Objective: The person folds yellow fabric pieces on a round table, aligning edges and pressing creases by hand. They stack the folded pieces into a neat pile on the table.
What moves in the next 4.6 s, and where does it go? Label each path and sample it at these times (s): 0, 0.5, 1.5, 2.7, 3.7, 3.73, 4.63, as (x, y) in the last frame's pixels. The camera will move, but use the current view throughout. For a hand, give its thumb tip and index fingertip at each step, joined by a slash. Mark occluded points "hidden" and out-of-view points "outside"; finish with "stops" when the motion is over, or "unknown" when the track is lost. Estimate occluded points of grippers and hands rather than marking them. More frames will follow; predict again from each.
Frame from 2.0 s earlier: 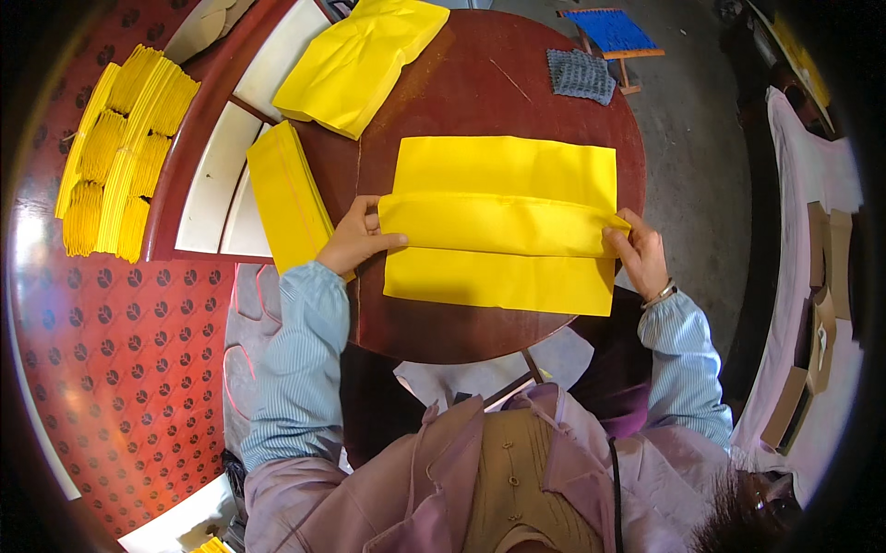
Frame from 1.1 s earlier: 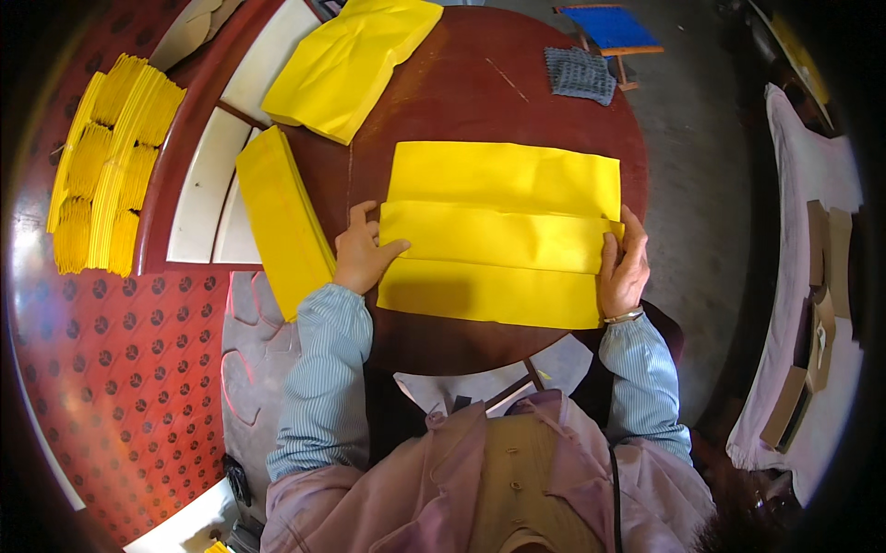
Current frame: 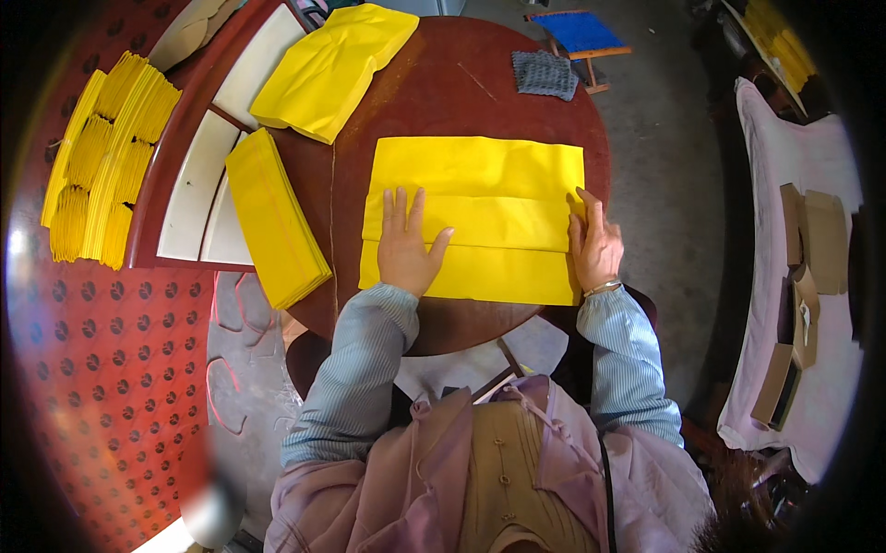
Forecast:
folded yellow fabric piece: (473, 223) (477, 217) (474, 213) (437, 249) (500, 237) (501, 237) (492, 242)
left hand: (444, 230)/(417, 192) (467, 227)/(425, 184) (442, 217)/(408, 179) (412, 230)/(428, 187) (484, 234)/(495, 197) (487, 241)/(495, 203) (415, 291)/(429, 262)
right hand: (578, 215)/(584, 193) (517, 247)/(538, 207) (523, 242)/(549, 198) (550, 211)/(552, 154) (595, 206)/(599, 183) (599, 211)/(600, 189) (586, 245)/(576, 228)

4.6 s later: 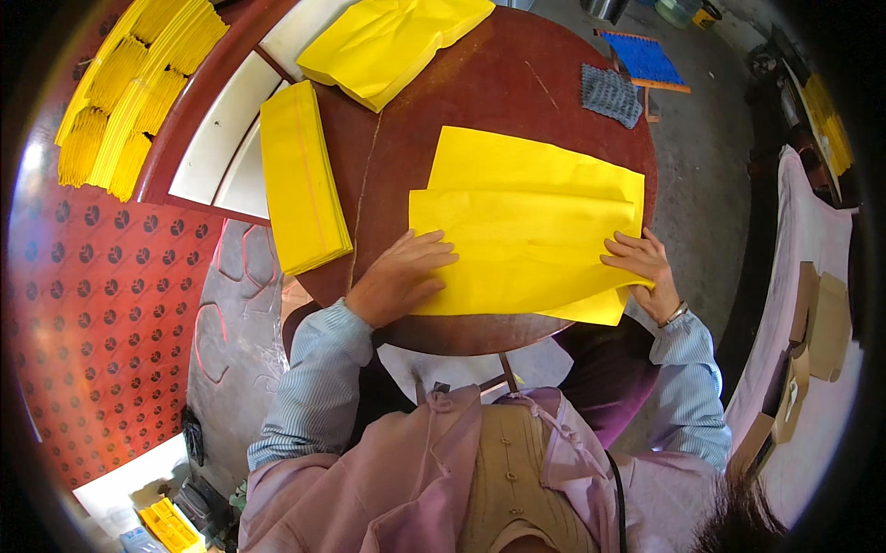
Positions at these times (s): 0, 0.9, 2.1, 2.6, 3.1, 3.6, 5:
folded yellow fabric piece: (523, 252) (520, 234) (522, 231) (526, 228) (522, 226) (530, 219) (509, 220)
left hand: (435, 284)/(455, 257) (419, 250)/(390, 212) (425, 248)/(410, 212) (478, 243)/(473, 204) (511, 244)/(490, 194) (487, 228)/(460, 179) (460, 230)/(468, 223)
right hand: (613, 276)/(607, 257) (632, 249)/(628, 253) (630, 243)/(637, 247) (625, 243)/(632, 244) (541, 250)/(545, 219) (592, 229)/(607, 195) (558, 252)/(561, 242)

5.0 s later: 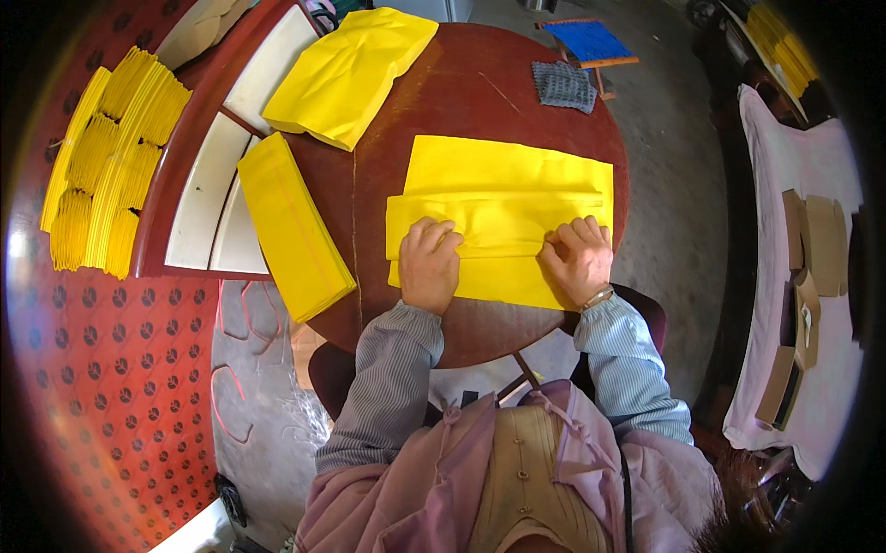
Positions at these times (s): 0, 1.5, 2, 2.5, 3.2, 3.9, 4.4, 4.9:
folded yellow fabric piece: (496, 227) (493, 237) (493, 241) (497, 240) stops
left hand: (452, 246)/(458, 239) (424, 275)/(435, 271) (440, 281)/(439, 273) (435, 274)/(439, 259) (427, 288)/(432, 283) (438, 282)/(429, 278) (493, 251)/(470, 210) (493, 259)/(469, 214)
right hand: (547, 246)/(548, 236) (519, 275)/(504, 256) (539, 267)/(540, 258) (576, 246)/(583, 244) (529, 275)/(533, 266) (570, 249)/(582, 224) (567, 252)/(584, 222) (541, 249)/(542, 212)

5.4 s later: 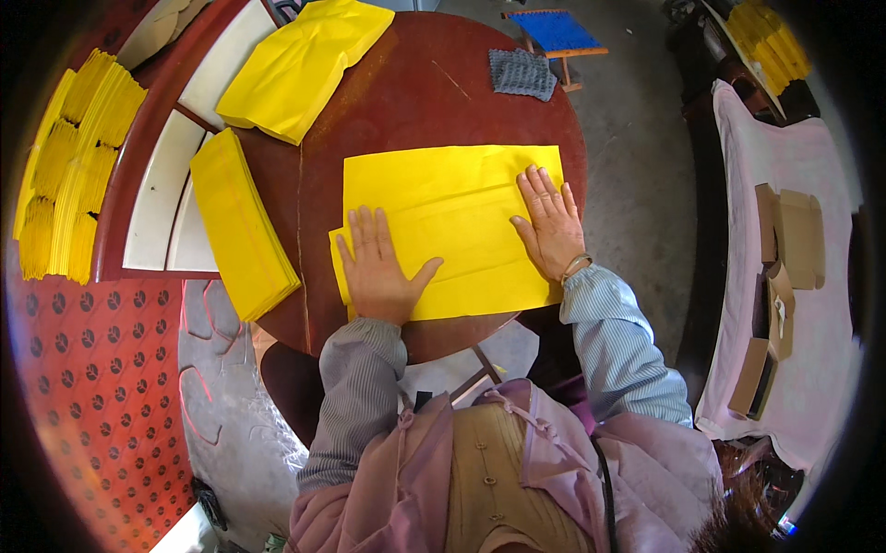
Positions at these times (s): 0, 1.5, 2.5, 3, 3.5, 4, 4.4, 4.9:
folded yellow fabric piece: (450, 238) (398, 280) (253, 215) (250, 226) (248, 228) (235, 219) stops
left hand: (435, 260)/(383, 210) (389, 292)/(368, 254) (233, 211)/(224, 206) (262, 187)/(234, 157) (273, 196)/(243, 164) (289, 294)/(257, 255) (275, 295)/(241, 257) (258, 296)/(233, 261)
right hand: (508, 218)/(519, 176) (485, 309)/(456, 277) (274, 234)/(273, 208) (275, 234)/(277, 213) (289, 253)/(294, 235) (312, 306)/(302, 285) (299, 317)/(292, 288) (288, 316)/(282, 289)

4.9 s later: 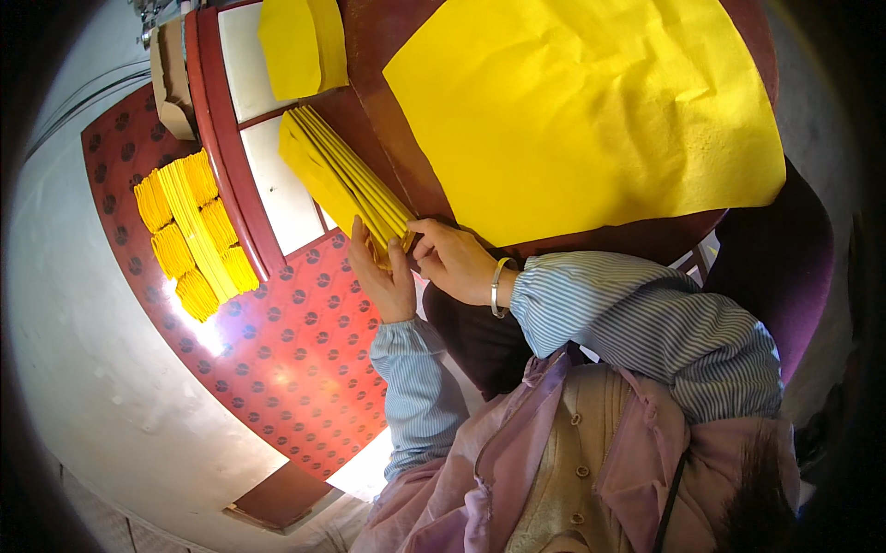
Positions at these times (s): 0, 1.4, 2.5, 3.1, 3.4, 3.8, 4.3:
flat yellow fabric sheets: (584, 111) (584, 111) (569, 81) (532, 48) (536, 48) (527, 60) (514, 67)
left hand: (393, 240)/(355, 220) (391, 242)/(355, 224) (593, 208)/(577, 162) (547, 133)/(547, 113) (532, 140)/(529, 116) (519, 158)/(513, 132) (594, 141)/(600, 109)
right hand: (420, 257)/(410, 229) (408, 274)/(404, 236) (698, 4)/outside (762, 62)/(735, 25) (723, 8)/(715, 3) unknown

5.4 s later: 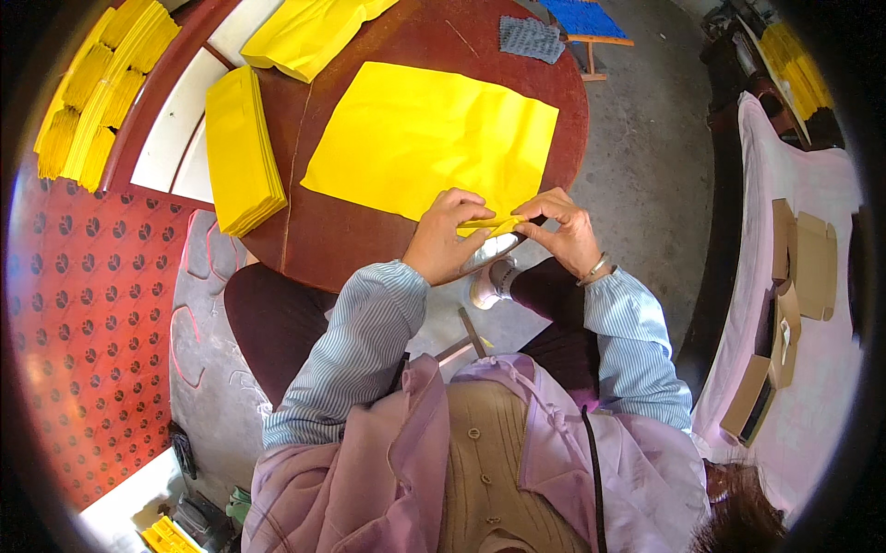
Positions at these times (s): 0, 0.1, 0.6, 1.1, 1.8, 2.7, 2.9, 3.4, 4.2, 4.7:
left hand: (478, 233)/(483, 220) (484, 227)/(481, 221) (486, 217)/(479, 211) (487, 229)/(487, 215) (484, 215)/(481, 208) (480, 217)/(474, 211) stops

